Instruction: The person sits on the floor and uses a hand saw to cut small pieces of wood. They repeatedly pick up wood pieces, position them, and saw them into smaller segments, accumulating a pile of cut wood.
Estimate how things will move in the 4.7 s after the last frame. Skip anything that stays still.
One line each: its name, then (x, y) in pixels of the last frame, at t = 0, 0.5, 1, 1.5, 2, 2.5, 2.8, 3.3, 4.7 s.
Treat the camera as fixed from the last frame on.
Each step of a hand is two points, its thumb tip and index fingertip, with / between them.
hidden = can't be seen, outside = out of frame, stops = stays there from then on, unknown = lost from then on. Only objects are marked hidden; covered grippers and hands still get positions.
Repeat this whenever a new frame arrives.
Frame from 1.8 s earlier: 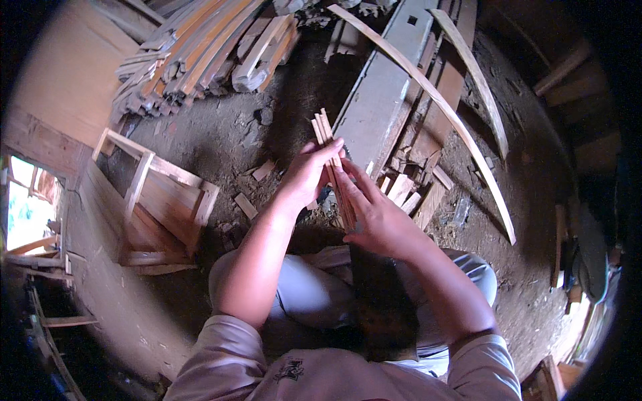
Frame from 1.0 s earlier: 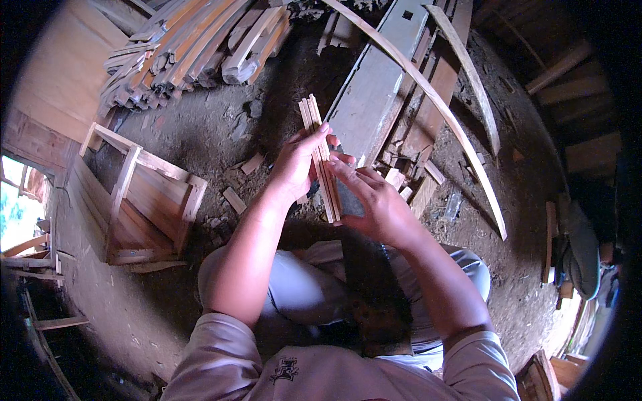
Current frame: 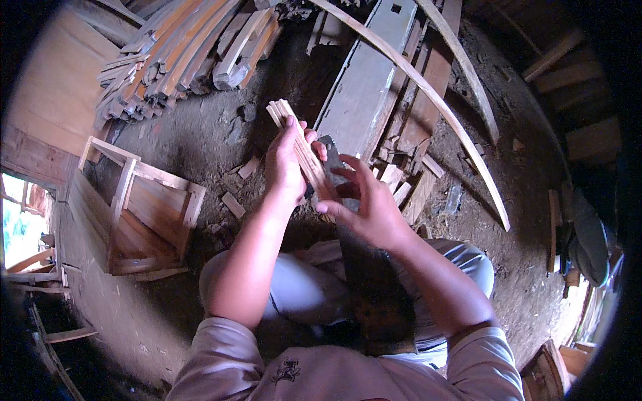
bundle of short wooden slats: (303, 155) (331, 154) (339, 157) (344, 152) (400, 131) (485, 238) (481, 231) stops
short thin wooden slat: (298, 159) (317, 156) (325, 160) (331, 161) (334, 156) (327, 154) (314, 150) (292, 142) (327, 203)
long pale wooden strip: (433, 95) (433, 95) (433, 95) (433, 95) (433, 95) (433, 95) (436, 103) (429, 89) (407, 124)
left hand: (288, 118)/(305, 125) (307, 119)/(328, 122) (317, 120)/(339, 122) (317, 121)/(345, 123) (315, 127)/(329, 140) (307, 121)/(320, 131) (299, 119)/(309, 122) (275, 106)/(290, 108) (356, 182)/(348, 189)
right hand: (322, 207)/(343, 157) (327, 193)/(321, 195) (337, 191)/(324, 193) (345, 187)/(331, 192) (400, 177)/(406, 179) (470, 259)/(481, 258) (476, 218)/(497, 201) (477, 158)/(478, 150) (403, 120)/(388, 134)

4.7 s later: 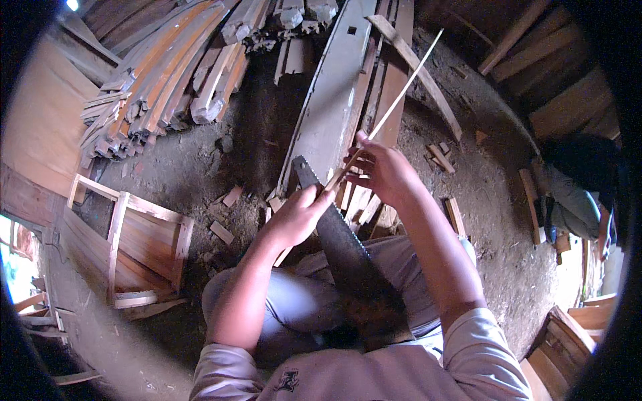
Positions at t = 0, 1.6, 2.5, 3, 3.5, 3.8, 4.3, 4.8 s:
short thin wooden slat: (306, 219) (326, 189) (312, 217) (308, 216) (288, 183) (260, 183) (254, 182) (253, 187)
long pale wooden strip: (369, 138) (371, 143) (361, 152) (362, 136) (363, 120) (331, 115) (319, 107) (314, 113)
hand saw with wooden handle: (356, 266) (356, 266) (356, 266) (356, 266) (356, 266) (356, 266) (346, 256) (365, 266)
left hand: (329, 195)/(324, 203) (342, 183)/(343, 193) (336, 188)/(335, 204) (327, 186)/(332, 198) (303, 185)/(285, 184) (273, 182)/(257, 184) stops
right hand: (362, 135)/(352, 149) (366, 140)/(355, 139) (346, 165)/(355, 151) (339, 162)/(351, 146) (321, 178)/(324, 147) (322, 209)/(324, 183) (369, 347)/(365, 324) (386, 346)/(401, 318)

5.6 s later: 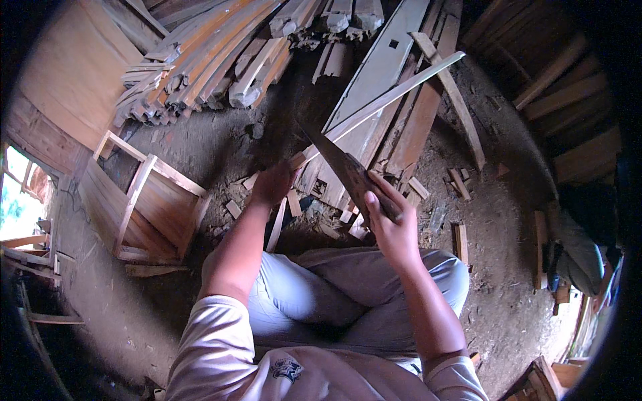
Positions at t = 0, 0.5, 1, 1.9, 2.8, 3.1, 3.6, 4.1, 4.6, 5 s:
short thin wooden slat: (281, 168) (276, 171) (276, 172) (278, 172) (278, 172) (277, 172) (279, 171) (285, 174) (278, 168) (255, 169)
long pale wooden strip: (361, 115) (353, 116) (355, 118) (352, 125) (346, 127) (346, 126) (353, 124) (385, 130) (366, 148) (366, 148)
hand saw with wooden handle: (349, 172) (332, 172) (334, 180) (381, 241) (334, 179) (331, 178) (345, 192) (381, 253) (401, 242) (397, 243)
left hand: (298, 172)/(285, 167) (294, 170)/(282, 169) (295, 170)/(283, 171) (298, 170)/(283, 167) (300, 170)/(290, 168) (298, 169)/(290, 166) (301, 170)/(291, 164) (305, 175)/(293, 166) (297, 162)/(286, 161) (263, 159)/(258, 163)
right hand: (367, 195)/(371, 180) (350, 196)/(354, 181) (353, 208)/(355, 187) (419, 304)/(427, 274) (353, 208)/(357, 185) (351, 208)/(355, 186) (360, 223)/(363, 199) (404, 311)/(412, 280) (420, 309)/(430, 287) (414, 304)/(424, 280)

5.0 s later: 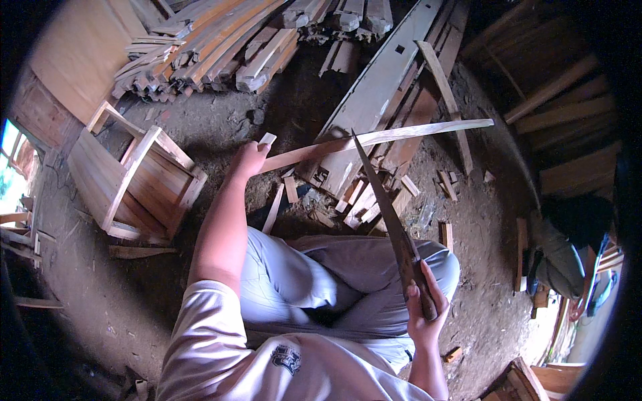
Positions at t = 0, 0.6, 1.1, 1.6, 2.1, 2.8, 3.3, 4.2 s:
short thin wooden slat: (256, 153) (249, 138) (285, 145) (274, 157) (259, 158) (310, 150) (327, 145) (328, 144)
long pale wooden strip: (373, 138) (373, 138) (373, 138) (384, 133) (361, 133) (330, 140) stops
hand saw with wooden handle: (397, 231) (395, 231) (401, 233) (427, 208) (409, 222) (409, 220) (424, 220) (428, 222)
left hand: (266, 144)/(259, 148) (260, 132)/(254, 138) (303, 144)/(292, 137) (294, 156)/(287, 145) (277, 154)/(270, 150) (327, 148)/(326, 138) (343, 142)/(345, 130) (344, 140)/(347, 129)
right hand: (413, 288)/(422, 266) (410, 286)/(421, 260) (414, 284)/(423, 261) (443, 260)/(451, 239) (431, 277)/(438, 258) (438, 273)/(446, 253) (456, 280)/(460, 265) (462, 280)/(465, 265)

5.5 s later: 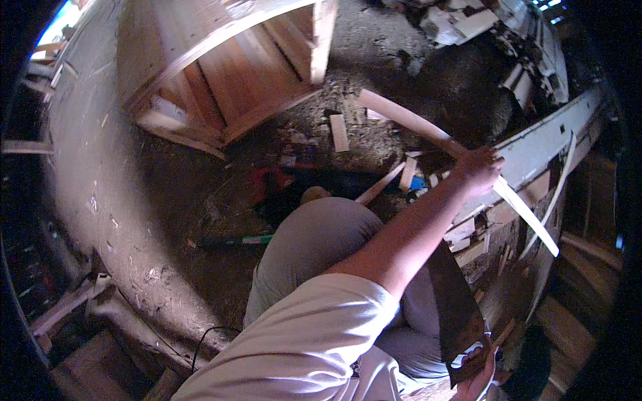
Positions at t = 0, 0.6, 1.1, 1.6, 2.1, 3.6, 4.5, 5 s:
short thin wooden slat: (475, 166) (478, 171) (467, 164) (467, 163) (466, 157) (467, 161) (470, 162) (472, 167)
long pale wooden strip: (475, 166) (480, 173) (489, 179) (491, 181) (502, 187) (485, 174) (480, 170) (476, 171)
hand saw with wooden handle: (457, 311) (454, 303) (449, 293) (449, 293) (449, 293) (441, 291) (437, 288) (434, 304)
left hand: (488, 184)/(486, 176) (491, 192)/(495, 181) (481, 182)/(492, 168) (474, 178)/(490, 165) (473, 172)/(486, 158) (482, 184)/(491, 166) (484, 183)/(492, 167) (487, 188)/(496, 169)
right hand: (488, 346)/(492, 342) (365, 218)/(363, 203) (316, 218)/(304, 193) (308, 168)/(298, 149) (339, 191)/(328, 175) (436, 349)/(448, 343) (443, 341)/(451, 339) (461, 350)/(485, 338)

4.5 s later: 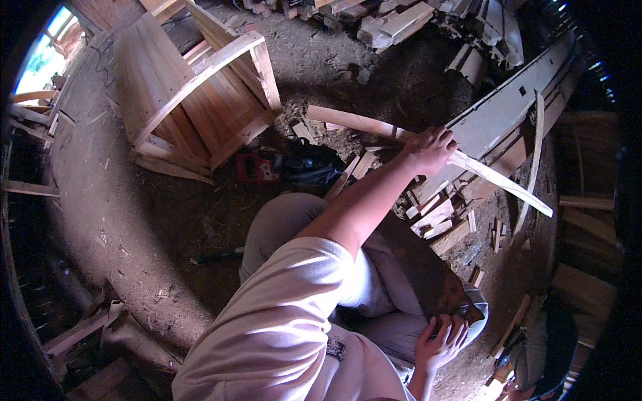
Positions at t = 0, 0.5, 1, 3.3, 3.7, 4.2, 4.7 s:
short thin wooden slat: (429, 146) (431, 151) (423, 150) (414, 137) (416, 139) (414, 134) (356, 110)
long pale wooden strip: (441, 151) (437, 154) (439, 157) (448, 132) (446, 132) (463, 131) (450, 136)
hand saw with wooden handle: (423, 271) (430, 290) (425, 292) (463, 154) (465, 202) (490, 260) (501, 277)
left hand: (448, 162)/(452, 145) (450, 165)/(456, 145) (447, 161)/(450, 148) (421, 142)/(431, 124) (423, 141)/(436, 124) (427, 136)/(428, 123) (385, 122)/(366, 105)
right hand: (439, 320)/(447, 317) (466, 330)/(490, 312) (455, 331)/(470, 309) (484, 196)/(489, 179) (481, 250)/(486, 229) (495, 314)/(503, 297) (496, 341)/(504, 325)

